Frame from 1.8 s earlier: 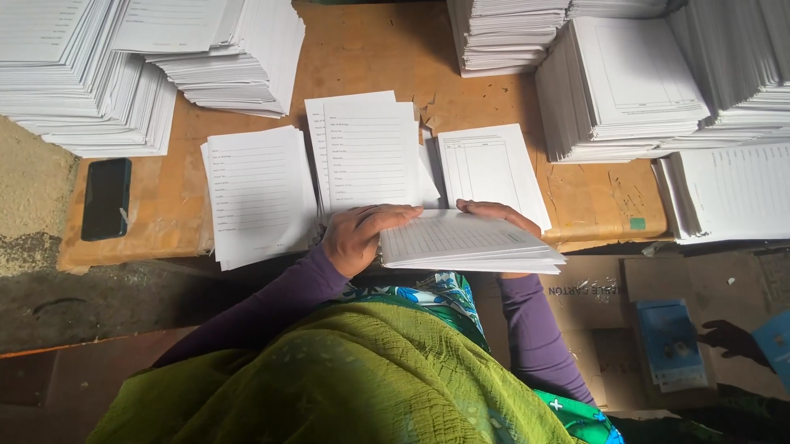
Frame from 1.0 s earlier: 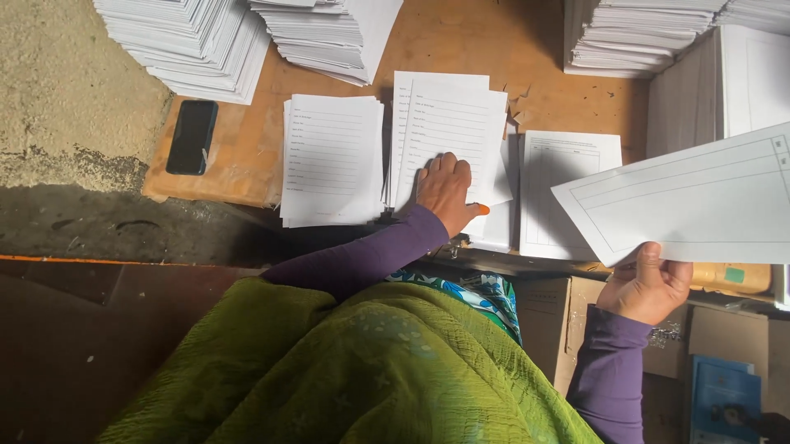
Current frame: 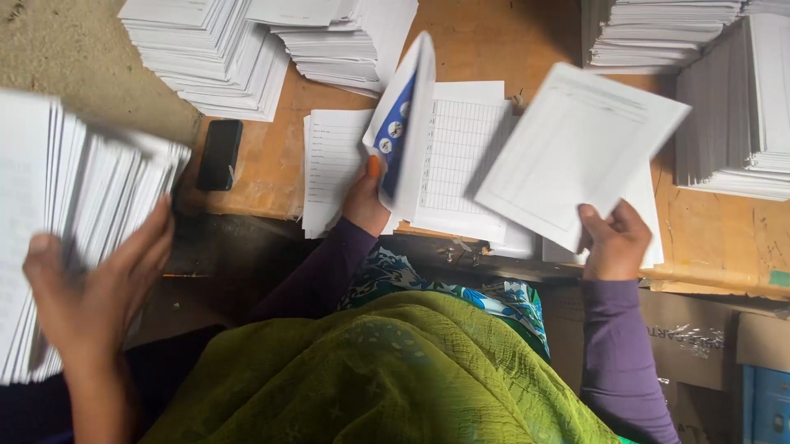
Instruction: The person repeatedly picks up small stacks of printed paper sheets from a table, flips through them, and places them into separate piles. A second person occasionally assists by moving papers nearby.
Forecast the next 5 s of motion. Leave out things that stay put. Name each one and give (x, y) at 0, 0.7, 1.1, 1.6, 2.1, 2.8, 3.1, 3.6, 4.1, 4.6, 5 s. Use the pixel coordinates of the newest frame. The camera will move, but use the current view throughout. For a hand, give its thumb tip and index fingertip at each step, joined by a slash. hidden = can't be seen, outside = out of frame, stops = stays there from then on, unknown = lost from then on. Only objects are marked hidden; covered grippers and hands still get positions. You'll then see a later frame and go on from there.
folded lined form booklet: (422, 148) (398, 160) (360, 165) (356, 167) (356, 167) (356, 167) (356, 167) (356, 167) (356, 167) hidden hidden
folded sheets printed with a table: (636, 210) (636, 210) (595, 191) (514, 204) (577, 252) (677, 191) (704, 188) (658, 168) (467, 140) hidden hidden
folded lined form booklet: hidden (456, 141) (456, 141) (456, 141) (456, 141) (456, 141) (456, 141) (454, 146) (403, 134) (345, 154) (329, 164)
left hand: (370, 156)/(395, 144) (367, 176)/(365, 153) (335, 170)/(336, 158) (506, 205)/(507, 193) (471, 223)/(494, 217) (497, 204)/(481, 181) (501, 200)/(475, 186) (481, 183)/(467, 184) (384, 163)/(388, 145) (334, 177)/(337, 158) (335, 142)/(289, 137)
right hand: (580, 206)/(600, 235) (461, 194)/(464, 177) (550, 228)/(578, 208) (497, 243)/(502, 228) (577, 247)/(544, 220) (644, 229)/(655, 246) (666, 238)/(687, 236) (636, 224)/(650, 216) (490, 162)/(503, 139) (409, 182)/(405, 164) (366, 211)/(389, 171)

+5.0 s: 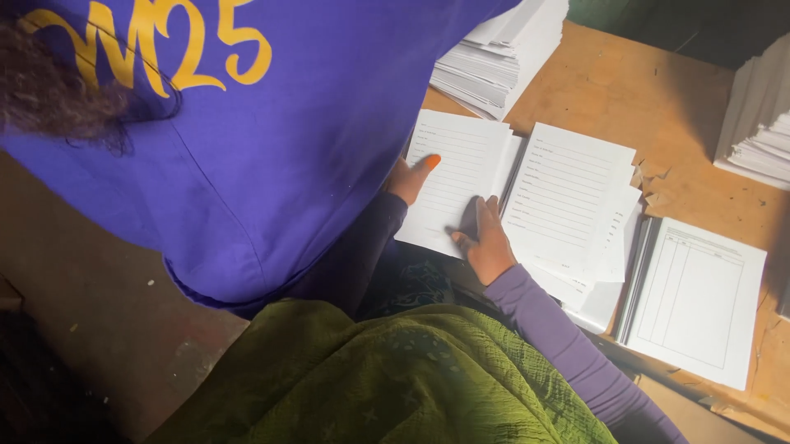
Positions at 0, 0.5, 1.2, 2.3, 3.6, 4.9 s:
stack of lined form booklets: (457, 187) (444, 185) (438, 252) (423, 111) (333, 118) (391, 133)
left hand: (440, 154)/(393, 134) (435, 169)/(412, 156) (428, 271)/(434, 265) (414, 165)/(382, 125) (352, 174)/(318, 125) (406, 174)/(377, 129)
right hand: (450, 231)/(481, 199) (450, 239)/(474, 207) (489, 245)/(460, 232) (431, 151)/(479, 102) (387, 147)/(398, 105) (408, 172)/(444, 126)

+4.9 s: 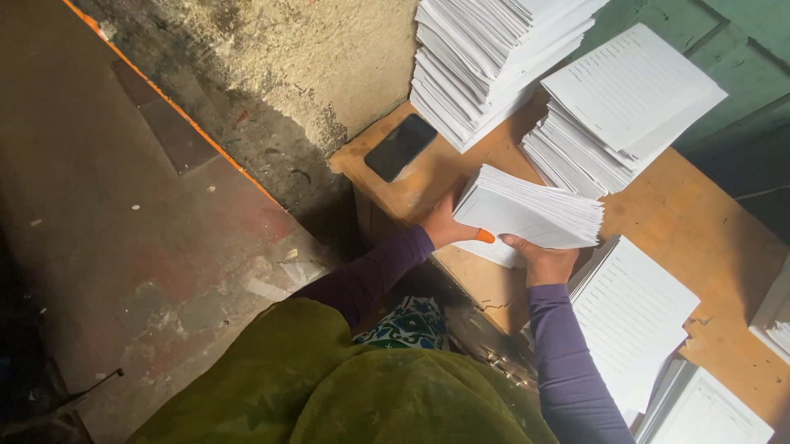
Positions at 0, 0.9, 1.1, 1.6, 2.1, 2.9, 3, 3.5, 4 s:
stack of lined form booklets: (528, 216) (677, 408) outside outside outside outside stops
folded sheets printed with a table: (713, 414) (713, 414) (713, 414) (713, 414) (713, 414) (713, 414) (713, 414) outside outside
left hand: (488, 235)/(473, 179) (516, 318)/(539, 306) outside (682, 423)/(748, 443) (665, 298)/(669, 293) (649, 351)/(641, 348) (661, 423)/(664, 414) (666, 426)/(661, 394) outside
right hand: (493, 237)/(544, 206) (599, 387)/(621, 360) outside/(621, 403) outside outside outside outside outside outside

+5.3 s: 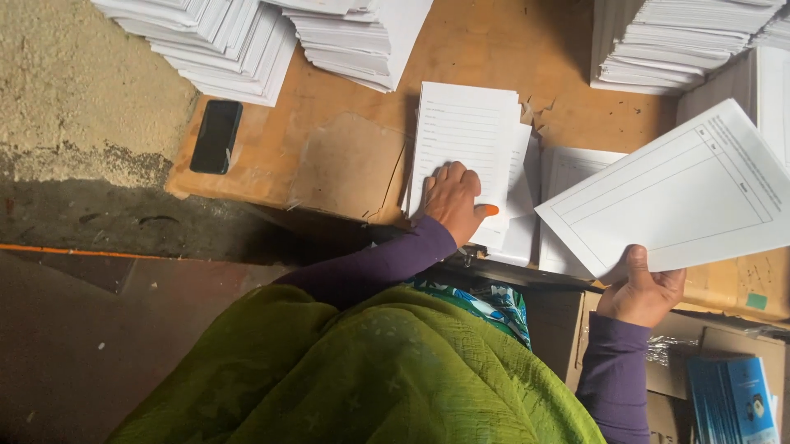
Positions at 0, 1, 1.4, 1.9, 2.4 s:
folded sheets printed with a table: (667, 195) (514, 151) hidden hidden hidden
folded lined form booklet: (465, 150) (427, 133) (410, 167) (348, 169) (343, 169)
folded sheets printed with a table: (578, 173) (578, 173) (578, 173) (600, 212) (541, 210)
left hand: (494, 209)/(473, 198) (382, 152)/(395, 141) (379, 182)/(376, 159) (337, 164)/(324, 144) (531, 214)/(526, 194)
right hand: (632, 246)/(670, 235) (521, 174)/(555, 153) (451, 194)/(455, 169) (556, 241)/(577, 222) (509, 257)/(519, 236)

